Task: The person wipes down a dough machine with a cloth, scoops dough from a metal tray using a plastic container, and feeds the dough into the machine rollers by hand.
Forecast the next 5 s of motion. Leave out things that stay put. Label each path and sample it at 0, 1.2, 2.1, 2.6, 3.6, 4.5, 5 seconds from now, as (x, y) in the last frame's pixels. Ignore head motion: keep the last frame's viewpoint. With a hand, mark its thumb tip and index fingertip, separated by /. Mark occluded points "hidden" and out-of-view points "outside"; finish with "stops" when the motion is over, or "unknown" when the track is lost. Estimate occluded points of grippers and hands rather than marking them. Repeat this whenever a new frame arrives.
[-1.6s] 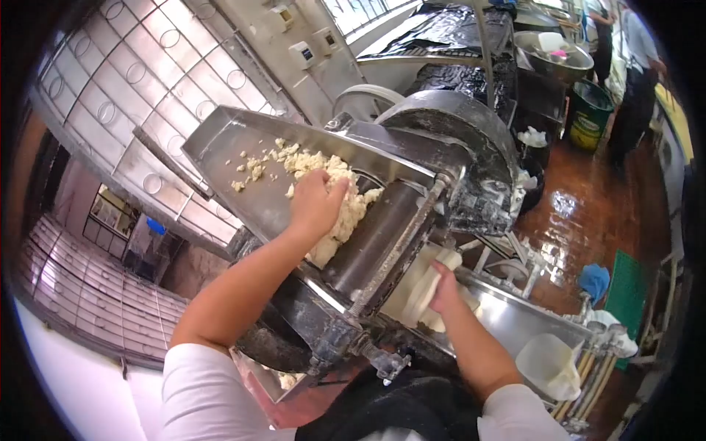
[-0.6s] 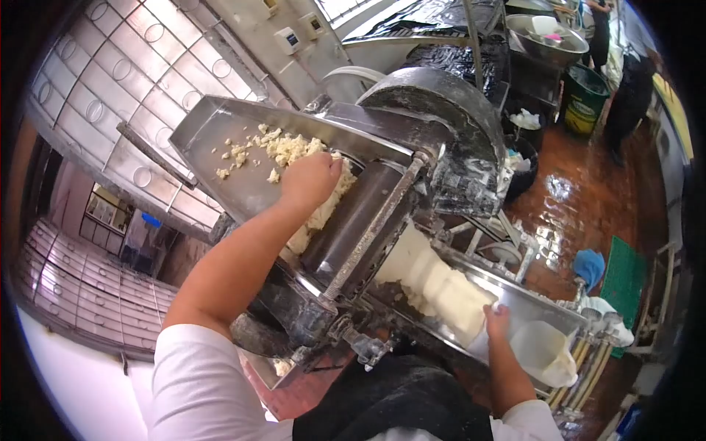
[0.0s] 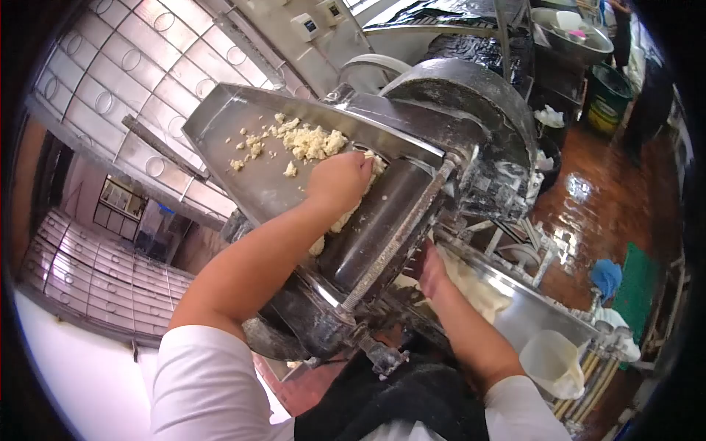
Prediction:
rolled dough sheet: (463, 287) (448, 279) (455, 278) (458, 274) (460, 282) (453, 277) (445, 285)
small heap of dough crumbs: (329, 171) (337, 198) (340, 200) (340, 210) (354, 195) (331, 231) hidden
left hand: (373, 163)/(357, 173) (316, 126)/(310, 127) (332, 149)/(323, 160) (368, 167)/(361, 182) (352, 181)/(340, 197) (199, 166)/(209, 206) (190, 313)/(201, 323)
right hand: (422, 237)/(407, 240) (445, 235)/(425, 239) (493, 299)/(500, 296) (416, 212)/(390, 214) (404, 217)/(381, 217) (448, 233)/(416, 231) (463, 286)/(453, 283)

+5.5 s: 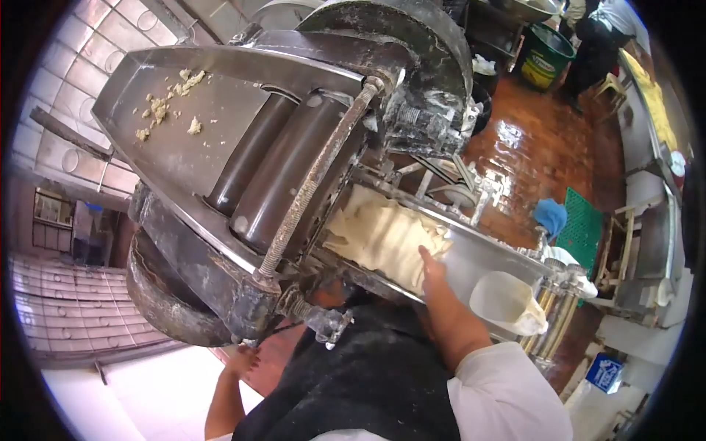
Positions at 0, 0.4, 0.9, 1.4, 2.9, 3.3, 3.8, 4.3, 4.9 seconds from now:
translucent white plastic scoop container: (507, 303) (507, 303) (503, 298) (555, 315) (562, 320) (562, 320) (562, 320) (559, 322) (531, 349)
rolled dough sheet: (386, 237) (397, 242) (425, 258) (425, 258) (435, 262) (455, 271) stops
left hand: (254, 350)/(259, 355) (256, 338)/(258, 343) (270, 326)/(272, 335) (288, 322)/(288, 324) (292, 331)/(294, 335) (293, 341)/(292, 340) (290, 340)/(291, 340) (284, 382)/(287, 384) (302, 406)/(303, 410)
right hand: (419, 250)/(424, 253) (428, 258)/(435, 253) (528, 308)/(534, 289) (569, 340)/(572, 336) (480, 283)/(480, 274) (535, 284)/(541, 276) (521, 327)/(529, 320) (553, 342)/(566, 342) (547, 366)/(546, 363)

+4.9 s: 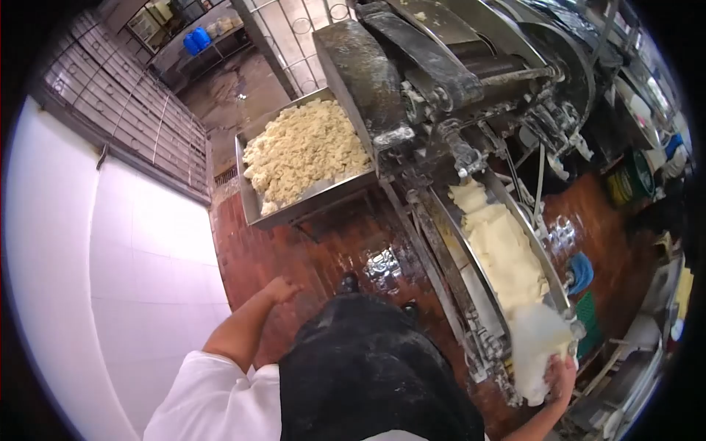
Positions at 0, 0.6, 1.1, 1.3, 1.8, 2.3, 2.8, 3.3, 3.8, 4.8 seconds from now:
translucent white plastic scoop container: (538, 347) (329, 211) (321, 169) (318, 165) (315, 176) (308, 172) (302, 175) stops
scoopful of crumbly dough: hidden hidden hidden hidden hidden (291, 159) (292, 165) (282, 171) (286, 166) (289, 167)
left hand: (301, 288)/(295, 295) (265, 286)/(267, 292) (260, 143)/(263, 151) (283, 120)/(287, 128) (301, 142)/(297, 143) (284, 152)/(284, 152) (292, 165)/(292, 166) (263, 175)/(262, 181) (289, 169)/(281, 170) (294, 165)/(289, 163)
right hand: (556, 357)/(554, 356) (325, 198)/(339, 206) (304, 155)/(318, 158) (304, 156)/(316, 158) (311, 157)/(320, 159) (295, 168)/(306, 171) (290, 171)/(301, 173) (290, 172)/(303, 174) stops

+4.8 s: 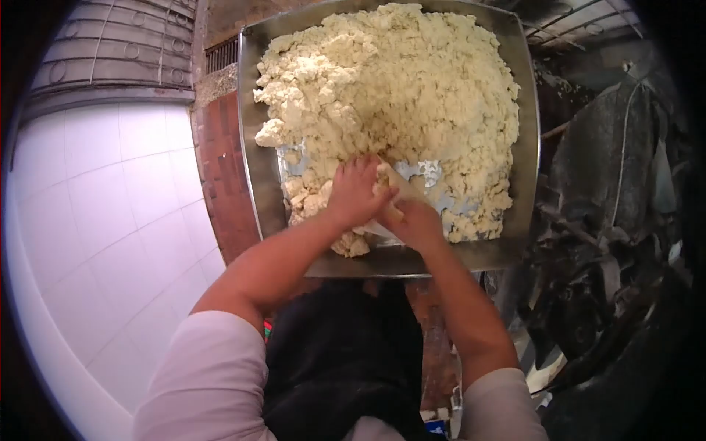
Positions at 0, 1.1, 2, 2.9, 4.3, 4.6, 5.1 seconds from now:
translucent white plastic scoop container: (397, 198) (422, 436) hidden hidden hidden hidden (469, 314)
scoopful of crumbly dough: (375, 179) (409, 309) hidden hidden hidden hidden hidden
left hand: (392, 189)/(376, 159) (40, 238)/(232, 149) unknown
right hand: (378, 219)/(397, 216) outside/(445, 421) unknown

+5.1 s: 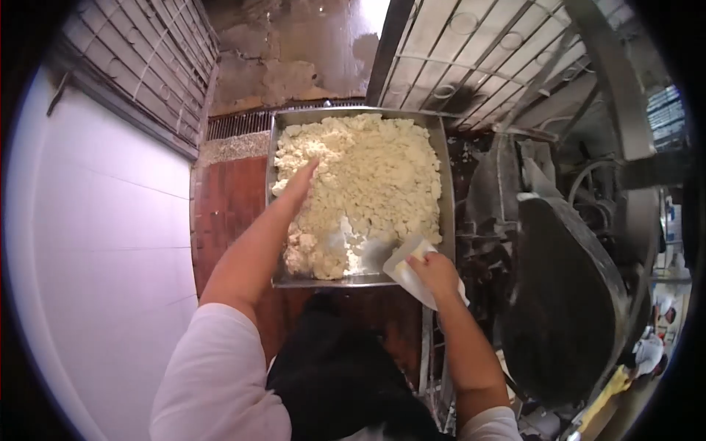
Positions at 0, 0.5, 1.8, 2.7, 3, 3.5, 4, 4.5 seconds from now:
translucent white plastic scoop container: (415, 271) (368, 225) (370, 229) (368, 232) (372, 231) (367, 223) (396, 252) (481, 312)
scoopful of crumbly dough: hidden hidden (359, 223) (361, 221) (366, 217) (363, 211) (382, 223) (465, 235)
left hand: (315, 162)/(316, 171) (333, 136)/(313, 131) (302, 171)/(287, 170) (352, 228)/(355, 213) (366, 229)/(366, 218) (367, 211)/(368, 211) (384, 153)/(390, 186) (569, 193)/(550, 185)
right hand: (410, 260)/(425, 267) (375, 217)/(386, 227) (372, 235)/(383, 243) (362, 242)/(375, 246) (365, 238)/(376, 243) (370, 234)/(380, 244) (412, 261)/(413, 266) (519, 308)/(495, 330)

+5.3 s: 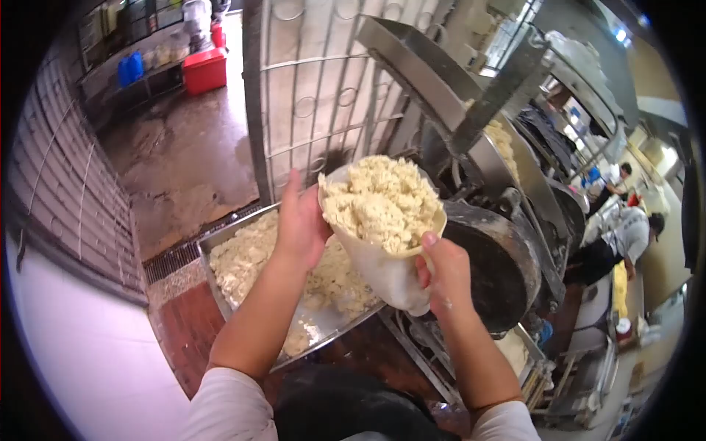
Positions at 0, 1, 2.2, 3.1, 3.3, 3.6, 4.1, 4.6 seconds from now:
translucent white plastic scoop container: (384, 245) (624, 269) (624, 181) (551, 372) (542, 386) (558, 362) stops
scoopful of crumbly dough: (502, 143) (502, 143) (502, 143) (502, 143) (502, 143) (502, 143) (502, 143) (502, 159)
scoopful of crumbly dough: (383, 201) (610, 212) (531, 193) (537, 220) (537, 220) (537, 220) (537, 220) (515, 213)
left hand: (298, 170)/(348, 177) (522, 102)/(513, 131) (531, 152)/(514, 148) (558, 177)/(544, 171) (560, 222)/(553, 217) (528, 224)/(521, 218) (556, 219)/(551, 214) (536, 204)/(522, 186)
right hand: (428, 235)/(419, 257) (649, 254)/(629, 279) (578, 184)/(587, 169) (555, 376)/(552, 384) (548, 379)/(546, 385) (564, 339)/(564, 344) (547, 340)/(547, 343) (536, 332)/(534, 336)

